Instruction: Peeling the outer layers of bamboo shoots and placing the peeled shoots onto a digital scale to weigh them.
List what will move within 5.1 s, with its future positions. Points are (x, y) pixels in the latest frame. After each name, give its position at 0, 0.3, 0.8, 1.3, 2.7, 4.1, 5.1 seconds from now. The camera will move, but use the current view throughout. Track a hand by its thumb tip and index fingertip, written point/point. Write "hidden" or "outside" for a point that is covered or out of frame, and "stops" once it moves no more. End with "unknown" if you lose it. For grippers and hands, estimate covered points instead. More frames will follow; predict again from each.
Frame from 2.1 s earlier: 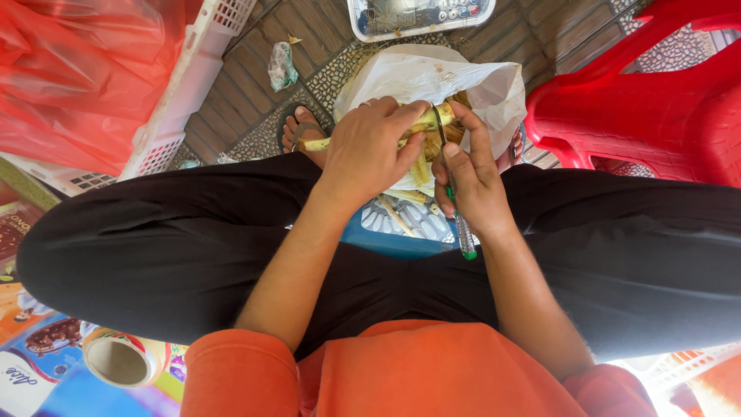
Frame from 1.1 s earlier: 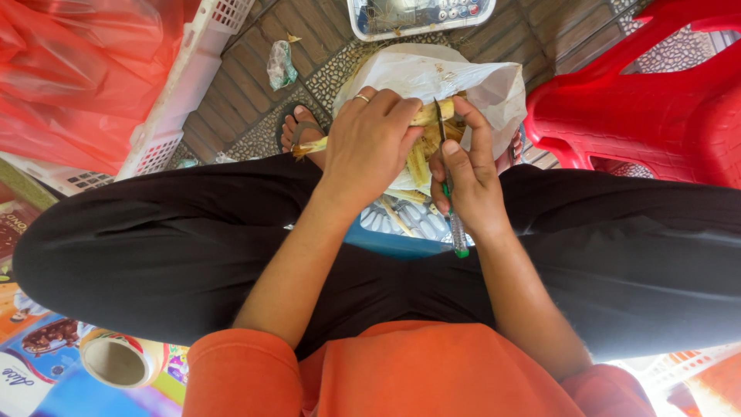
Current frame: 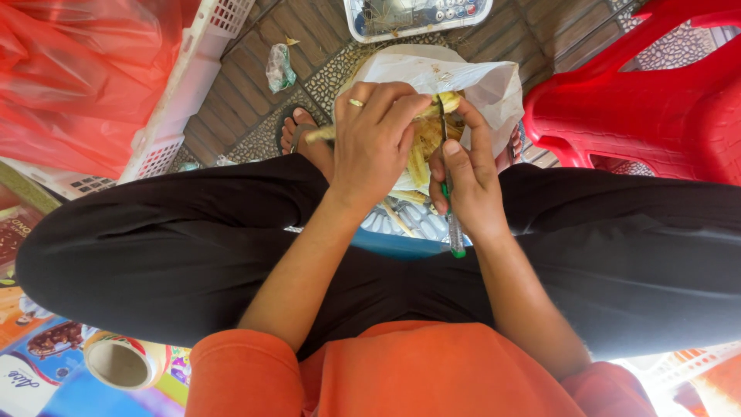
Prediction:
pale yellow shoot: (399, 116) (404, 103) (415, 93) (384, 83) (401, 87) (401, 101) (444, 121)
clear and green utility knife: (449, 195) (449, 197) (450, 198) (445, 198) (429, 161) (427, 178) (427, 178)
left hand: (413, 121)/(425, 98) (409, 105)/(407, 78) (410, 100)/(421, 73) (394, 84)/(401, 53) (403, 94)/(405, 63) (394, 85)/(394, 74) (447, 166)/(441, 118)
right hand: (452, 144)/(457, 105) (455, 141)/(448, 103) (446, 141)/(439, 106) (435, 142)/(422, 123) (432, 129)/(435, 109) (436, 129)/(460, 114) (461, 114)/(462, 95)

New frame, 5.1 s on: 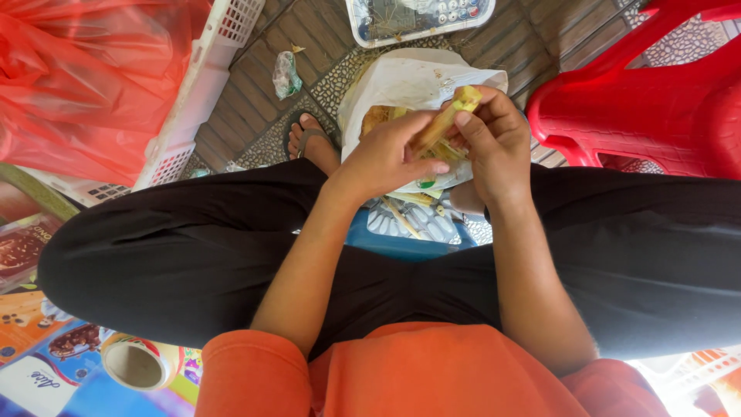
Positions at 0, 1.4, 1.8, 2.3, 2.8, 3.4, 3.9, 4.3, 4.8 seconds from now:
pale yellow shoot: (443, 120) (436, 138) (438, 133) (445, 131) (442, 137) (439, 138) (451, 125) (426, 116) (369, 93)
left hand: (448, 165)/(440, 118) (414, 180)/(433, 111) (434, 156)/(421, 163) (408, 106)/(407, 127) (434, 136)/(427, 161) (421, 117)/(408, 129) (418, 135)/(418, 105) (413, 105)/(415, 96) (356, 64)/(371, 66)
right hand: (461, 113)/(462, 94) (458, 126)/(445, 97) (443, 124)/(443, 120) (457, 122)/(446, 112) (450, 131)/(447, 119) (445, 140)/(449, 124) (457, 115)/(448, 104) (423, 142)/(418, 144) (423, 157)/(428, 158)

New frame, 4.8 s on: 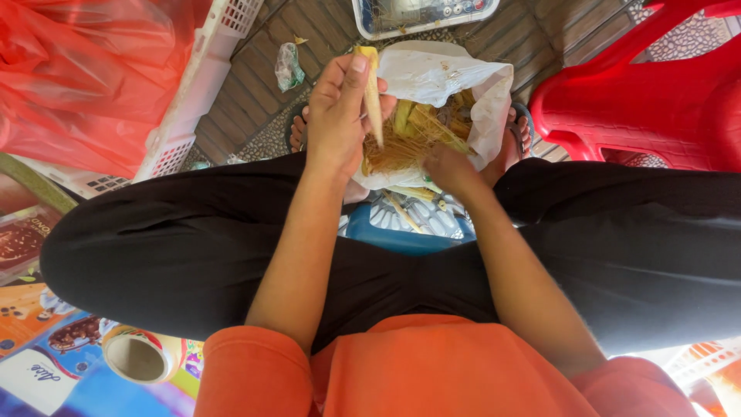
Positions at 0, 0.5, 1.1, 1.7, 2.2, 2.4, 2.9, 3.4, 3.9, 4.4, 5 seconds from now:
pale yellow shoot: (370, 93) (387, 104) (362, 102) (396, 106) (426, 109) (435, 115) (439, 119) (440, 122) stops
clear and green utility knife: hidden hidden (486, 127) (445, 137) (472, 197) (469, 178) (470, 178) (474, 183) (481, 199) (475, 189) (478, 197)
left hand: (358, 63)/(372, 66) (382, 78)/(406, 82) (406, 102)/(389, 102) (423, 109)/(428, 97) (408, 110)/(428, 87) (418, 117)/(437, 94) (427, 121)/(440, 90) (431, 129)/(438, 97) (438, 141)/(438, 103) (438, 143)/(439, 101) (438, 145)/(445, 102)
right hand: (423, 157)/(428, 158) (430, 163)/(449, 152) (577, 142)/(553, 155) (440, 156)/(447, 93) (456, 156)/(467, 101) (452, 157)/(469, 107) (456, 160)/(467, 103) (462, 159)/(464, 113) (474, 158)/(469, 110) (463, 164)/(462, 109) (472, 158)/(465, 114)

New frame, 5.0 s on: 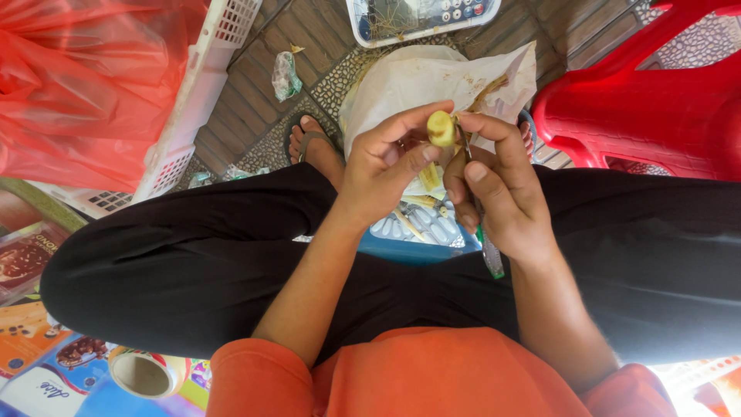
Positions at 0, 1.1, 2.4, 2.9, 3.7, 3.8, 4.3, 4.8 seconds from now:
pale yellow shoot: (441, 133) (419, 137) (429, 142) (429, 144) (432, 127) stops
left hand: (437, 152)/(444, 107) (431, 150)/(439, 102) (426, 138)/(425, 115) (427, 139)/(426, 119) (421, 130)/(432, 99) (423, 134)/(432, 102) (427, 139)/(431, 107) (419, 132)/(433, 104)
right hand: (473, 167)/(464, 120) (479, 162)/(466, 114) (447, 177)/(450, 120) (462, 165)/(464, 114) stops

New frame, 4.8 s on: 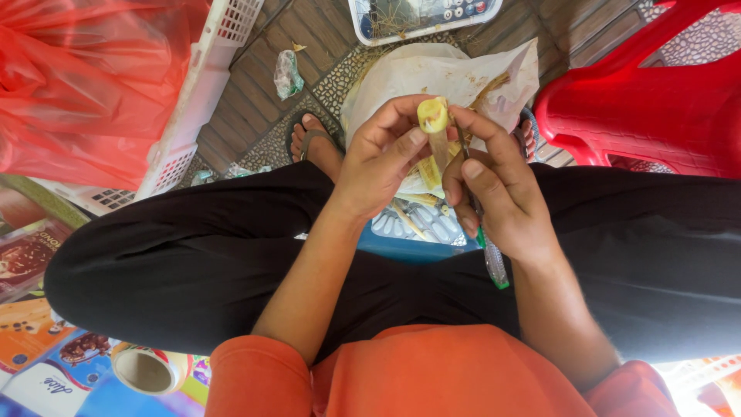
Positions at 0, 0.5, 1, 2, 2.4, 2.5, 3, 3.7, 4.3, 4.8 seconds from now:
pale yellow shoot: (435, 129) (439, 130) (438, 133) (440, 132) (435, 135) (434, 135) (420, 143) (413, 119) (455, 127) (470, 129)
clear and green utility knife: (478, 218) (477, 224) (477, 227) (480, 226) (485, 220) (484, 219) (495, 208) (468, 214) (436, 170) (436, 170)
left hand: (421, 132)/(435, 104) (427, 136)/(435, 110) (438, 151)/(443, 110) (434, 147)/(435, 113) (423, 138)/(440, 108) (420, 137)/(438, 107) (402, 128)/(429, 106) (422, 134)/(409, 104) (432, 137)/(432, 129) (438, 144)/(442, 122)
right hand: (468, 167)/(455, 113) (463, 164)/(456, 116) (465, 163)/(456, 116) (463, 168)/(457, 113) (473, 160)/(464, 113) (474, 158)/(465, 111) (487, 147)/(480, 101) (445, 156)/(462, 144) (467, 125)/(464, 101) (490, 116)/(478, 90)

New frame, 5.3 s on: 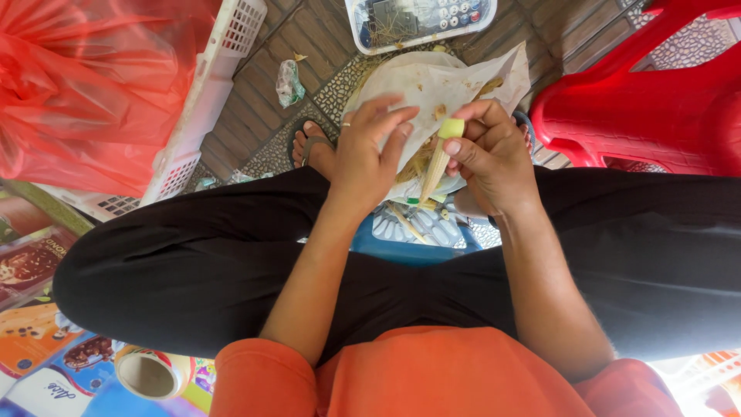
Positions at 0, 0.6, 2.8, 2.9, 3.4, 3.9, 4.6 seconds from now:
clear and green utility knife: (420, 190) (420, 190) (420, 190) (420, 190) (448, 145) (486, 167) (498, 180)
left hand: (411, 125)/(413, 113) (437, 161)/(437, 149) outside (460, 21)/(457, 27) (437, 154)/(425, 142) (464, 150)/(466, 150) (398, 130)/(402, 109)
right hand: (450, 140)/(455, 117) (453, 134)/(454, 130) (392, 218)/(388, 187) (393, 228)/(392, 206) (439, 192)/(438, 187) (469, 142)/(483, 124) (473, 144)/(483, 122)

